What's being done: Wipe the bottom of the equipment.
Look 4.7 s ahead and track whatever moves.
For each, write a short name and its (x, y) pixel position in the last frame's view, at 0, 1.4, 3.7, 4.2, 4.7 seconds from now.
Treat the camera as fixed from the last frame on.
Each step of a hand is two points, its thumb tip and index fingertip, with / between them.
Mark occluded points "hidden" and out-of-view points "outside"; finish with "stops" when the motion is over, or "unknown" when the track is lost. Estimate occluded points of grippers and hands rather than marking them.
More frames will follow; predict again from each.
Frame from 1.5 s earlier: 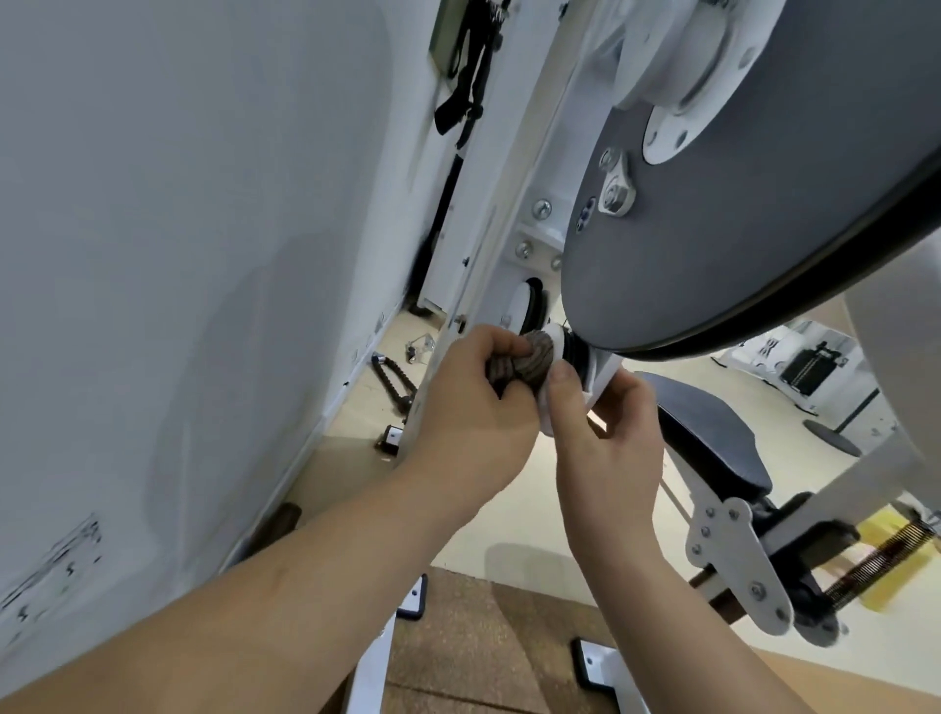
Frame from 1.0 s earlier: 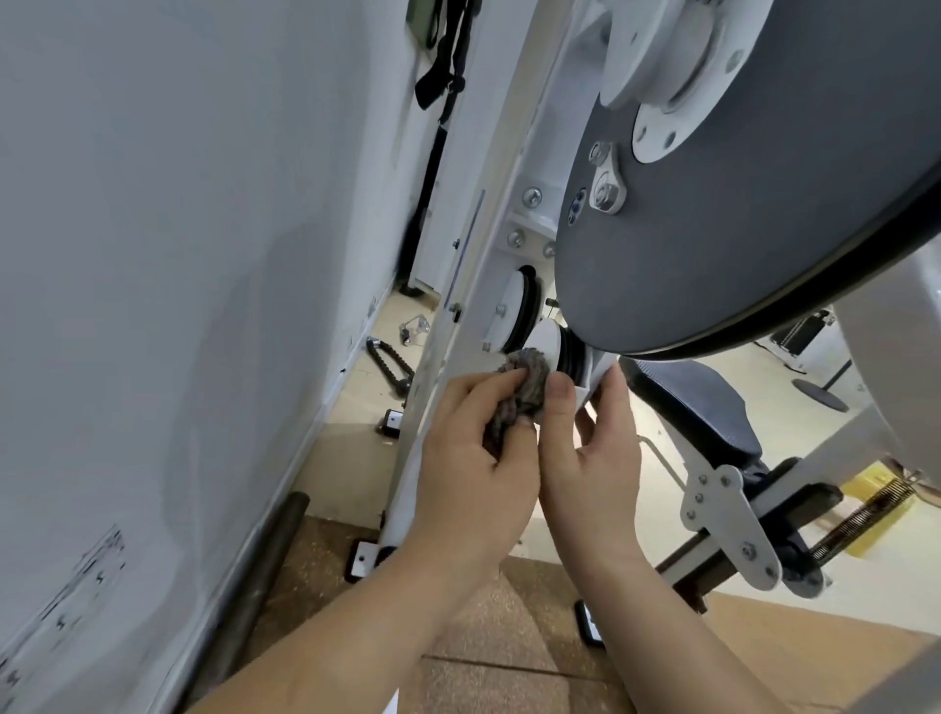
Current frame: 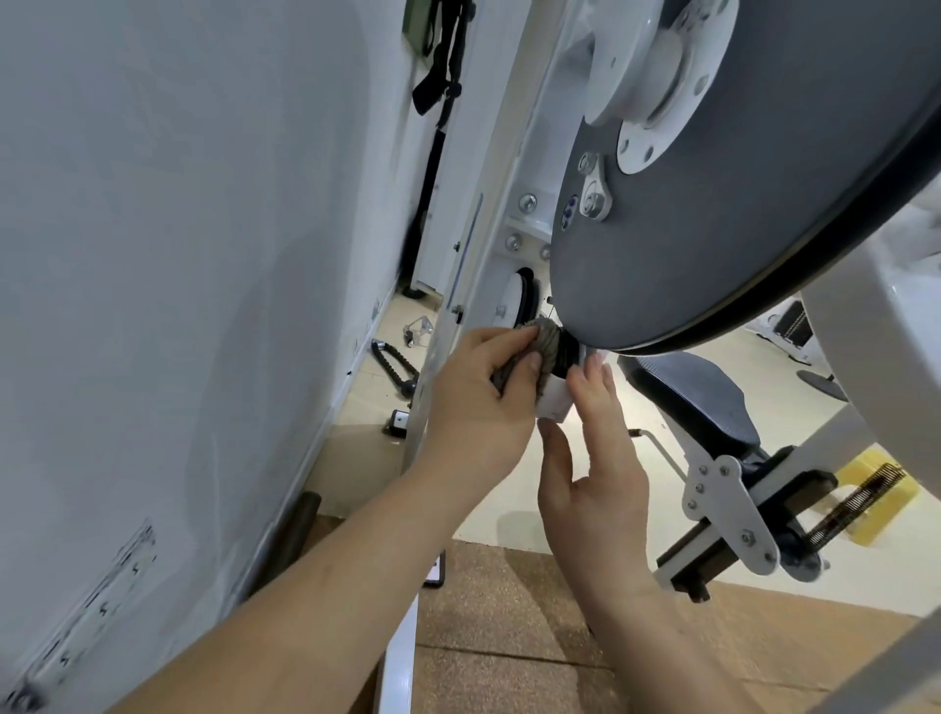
gray-brown cloth: (535, 353) (483, 301) (486, 335) (481, 332) (473, 304)
left hand: (528, 354)/(541, 325) (473, 294)/(480, 274) (476, 333)/(485, 322) (469, 338)/(475, 322) (475, 315)/(486, 299)
right hand: (554, 431)/(574, 373) (485, 399)/(499, 384) (476, 399)/(482, 369) (475, 403)/(484, 360) (479, 406)/(482, 368)

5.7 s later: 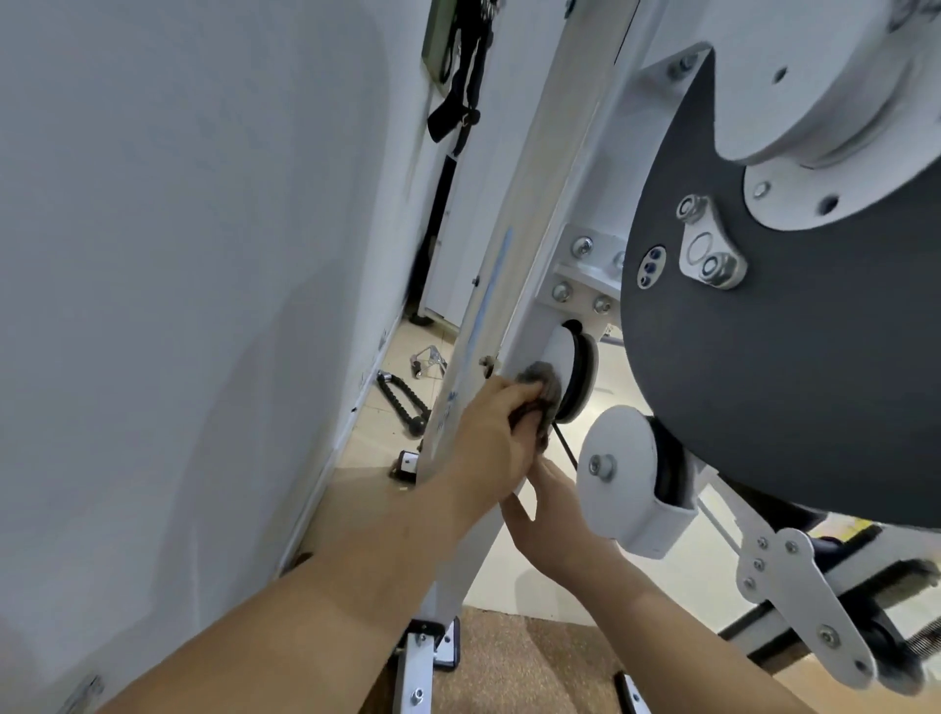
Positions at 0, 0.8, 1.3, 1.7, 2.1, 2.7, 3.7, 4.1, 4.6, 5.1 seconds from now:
gray-brown cloth: (541, 397) (411, 475) hidden hidden hidden outside outside outside outside outside
left hand: (530, 416)/(544, 393) (390, 432)/(417, 440) (632, 43)/(491, 138) unknown
right hand: (504, 491)/(508, 462) (468, 573)/(452, 622) (826, 258)/(650, 369) unknown

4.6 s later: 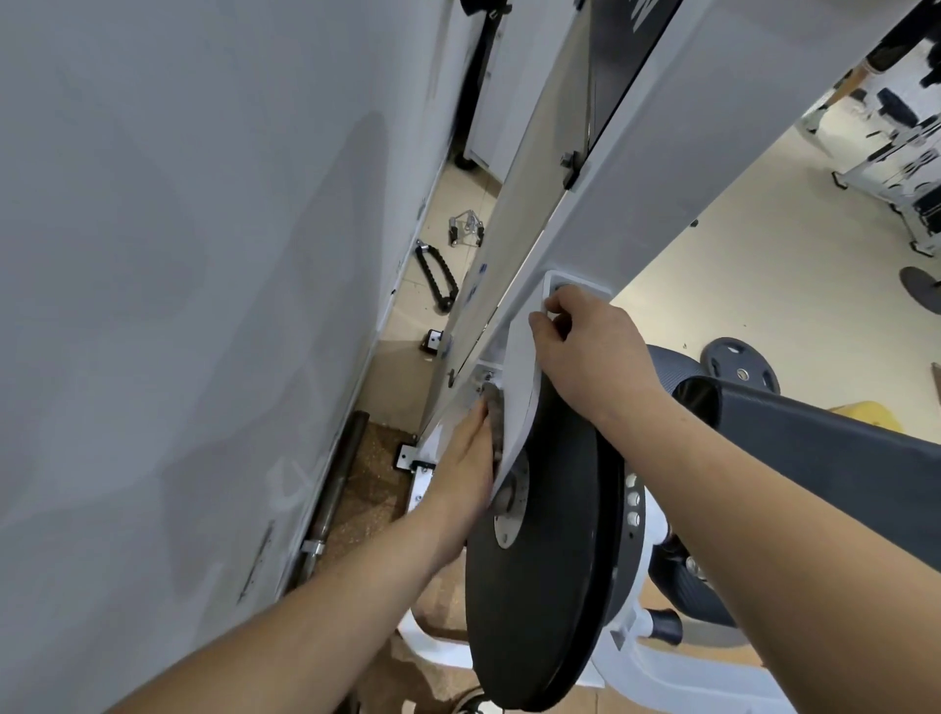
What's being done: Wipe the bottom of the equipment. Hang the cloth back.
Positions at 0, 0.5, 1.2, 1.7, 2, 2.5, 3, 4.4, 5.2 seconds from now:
gray-brown cloth: (496, 420) (527, 373) (529, 309) (516, 436) (521, 444) (511, 438) outside outside outside
left hand: (490, 397)/(490, 382) (517, 361)/(520, 331) (527, 317)/(536, 288) (512, 441)/(515, 399) (511, 439)/(512, 396) (513, 449)/(518, 410) outside/(471, 709) outside outside
right hand: (541, 310)/(546, 316) (543, 307)/(547, 324) (542, 292)/(542, 316) (541, 294)/(543, 331) (560, 277)/(574, 352) (614, 398)/(601, 394) outside outside outside

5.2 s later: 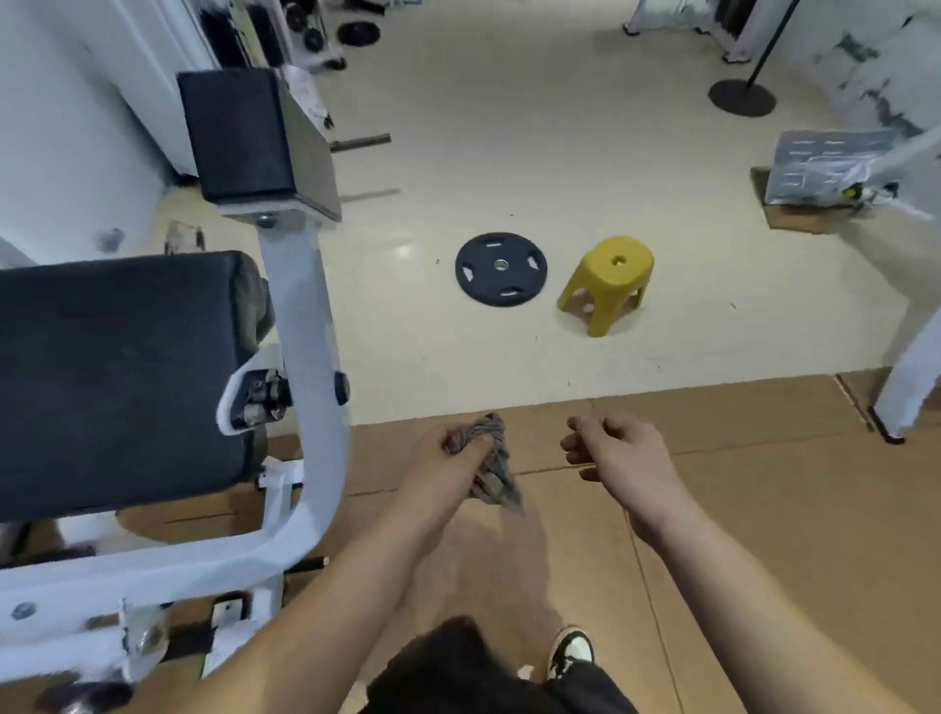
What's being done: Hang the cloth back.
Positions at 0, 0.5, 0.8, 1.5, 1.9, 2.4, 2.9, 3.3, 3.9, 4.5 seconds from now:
gray-brown cloth: (488, 459) (461, 221) (407, 148) (176, 86) (31, 22) outside outside outside outside outside
left hand: (489, 438)/(491, 438) (460, 209)/(449, 207) (401, 139)/(389, 139) (166, 77)/(156, 87) (41, 16)/(14, 21) outside outside outside outside outside
right hand: (581, 417)/(567, 433) (507, 182)/(512, 201) (436, 108)/(444, 120) (181, 57)/(189, 60) (20, 3)/(28, 6) outside outside outside outside outside

